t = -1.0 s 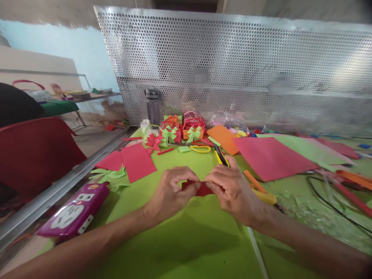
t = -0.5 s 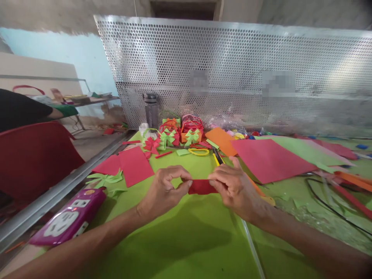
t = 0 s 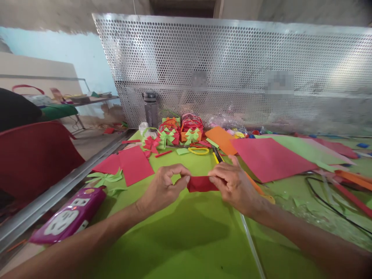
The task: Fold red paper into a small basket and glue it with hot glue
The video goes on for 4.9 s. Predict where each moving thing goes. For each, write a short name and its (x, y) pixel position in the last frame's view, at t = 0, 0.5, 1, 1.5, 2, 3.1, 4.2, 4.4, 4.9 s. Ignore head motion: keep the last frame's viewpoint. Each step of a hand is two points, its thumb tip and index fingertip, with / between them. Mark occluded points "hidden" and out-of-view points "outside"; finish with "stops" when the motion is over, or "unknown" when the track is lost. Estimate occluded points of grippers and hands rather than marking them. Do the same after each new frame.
folded red paper: (202, 184) (199, 194) (201, 185) (200, 185) (200, 184) (200, 183) (198, 188) (198, 185) (197, 184)
left hand: (190, 178)/(192, 180) (193, 186)/(200, 191) (189, 179)/(193, 182) (188, 178)/(193, 181) (188, 178)/(196, 176) (192, 177)/(193, 170) (188, 182)/(192, 190) (188, 178)/(190, 188) (188, 177)/(190, 183)
right hand: (211, 177)/(211, 186) (204, 185)/(204, 195) (211, 177)/(211, 186) (210, 177)/(211, 186) (211, 177)/(211, 186) (210, 178)/(210, 188) (205, 182)/(205, 191) (209, 180)/(210, 188) (210, 178)/(209, 181)

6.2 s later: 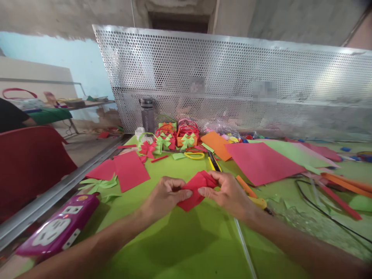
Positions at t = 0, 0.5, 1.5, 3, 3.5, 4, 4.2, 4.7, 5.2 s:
folded red paper: (195, 191) (195, 183) (200, 190) (201, 213) (202, 210) (203, 213) (202, 214) (201, 222) (195, 193)
left hand: (195, 193)/(187, 203) (195, 190)/(200, 193) (202, 198)/(208, 198) (204, 201)/(198, 216) (198, 193)/(197, 201) (196, 191)/(196, 198) (198, 192)/(195, 199) (197, 192)/(195, 201) (194, 186)/(186, 197)
right hand: (198, 189)/(201, 187) (198, 188)/(203, 173) (193, 188)/(194, 196) (194, 186)/(198, 200) (198, 192)/(199, 198) (201, 193)/(199, 201) (199, 193)/(204, 201) (202, 192)/(206, 204) (204, 172)/(205, 180)

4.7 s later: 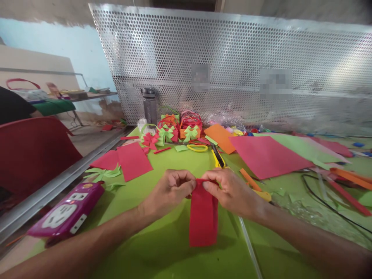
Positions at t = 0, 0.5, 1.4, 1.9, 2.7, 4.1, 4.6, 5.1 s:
folded red paper: (203, 212) (198, 184) (199, 169) (189, 170) (189, 178) (191, 180) (191, 180) (194, 176)
left hand: (200, 183)/(197, 192) (197, 177)/(189, 188) (198, 181)/(197, 157) (178, 157)/(182, 158) (185, 170)/(194, 173) (190, 171)/(197, 178) (185, 170)/(187, 172) (192, 177)/(193, 189)
right hand: (205, 183)/(209, 195) (208, 163)/(209, 172) (215, 153)/(214, 161) (204, 173)/(206, 151) (201, 182)/(198, 174) (183, 207)/(186, 204) (186, 201)/(191, 210) (193, 193)/(200, 205)

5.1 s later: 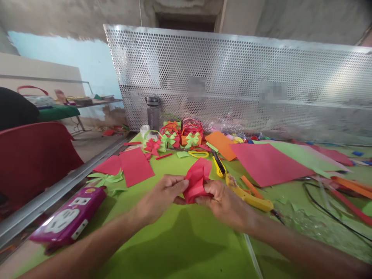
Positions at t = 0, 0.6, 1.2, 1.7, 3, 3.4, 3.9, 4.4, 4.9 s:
left hand: (195, 183)/(196, 195) (190, 185)/(182, 201) (189, 183)/(183, 198) (187, 190)/(188, 198) (185, 197)/(195, 202) (185, 191)/(187, 202) (186, 192)/(191, 200) (186, 192)/(189, 203) (184, 193)/(191, 204)
right hand: (196, 200)/(203, 212) (196, 203)/(186, 208) (196, 201)/(193, 206) (196, 200)/(193, 208) (204, 194)/(202, 202) (201, 199)/(201, 204) (201, 200)/(200, 205) (203, 201)/(198, 206) (203, 200)/(197, 203)

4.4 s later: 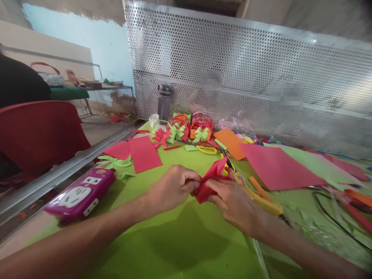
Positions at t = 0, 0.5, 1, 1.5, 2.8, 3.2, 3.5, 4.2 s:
folded red paper: (210, 179) (210, 177) (213, 174) (219, 169) (198, 159) (201, 160) (202, 164) (206, 169)
left hand: (195, 184)/(198, 196) (194, 184)/(199, 196) (202, 188)/(206, 191) (207, 186)/(208, 186) (193, 160)/(191, 164) (192, 163)/(192, 165) (193, 167)/(191, 171) (185, 155)/(186, 145)
right hand: (211, 195)/(205, 199) (211, 194)/(205, 196) (210, 191)/(207, 194) (212, 191)/(203, 189) (226, 169)/(225, 152) (228, 170)/(229, 162) (223, 179)/(226, 162) (220, 176)/(227, 186)

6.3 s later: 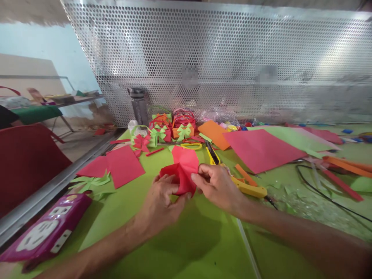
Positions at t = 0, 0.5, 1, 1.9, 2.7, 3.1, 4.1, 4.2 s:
right hand: (194, 175)/(206, 185) (193, 177)/(194, 166) (193, 185)/(189, 176) (193, 190)/(191, 171) (193, 191)/(191, 171) (194, 192)/(191, 171) (186, 186)/(193, 169) (186, 185)/(193, 168)

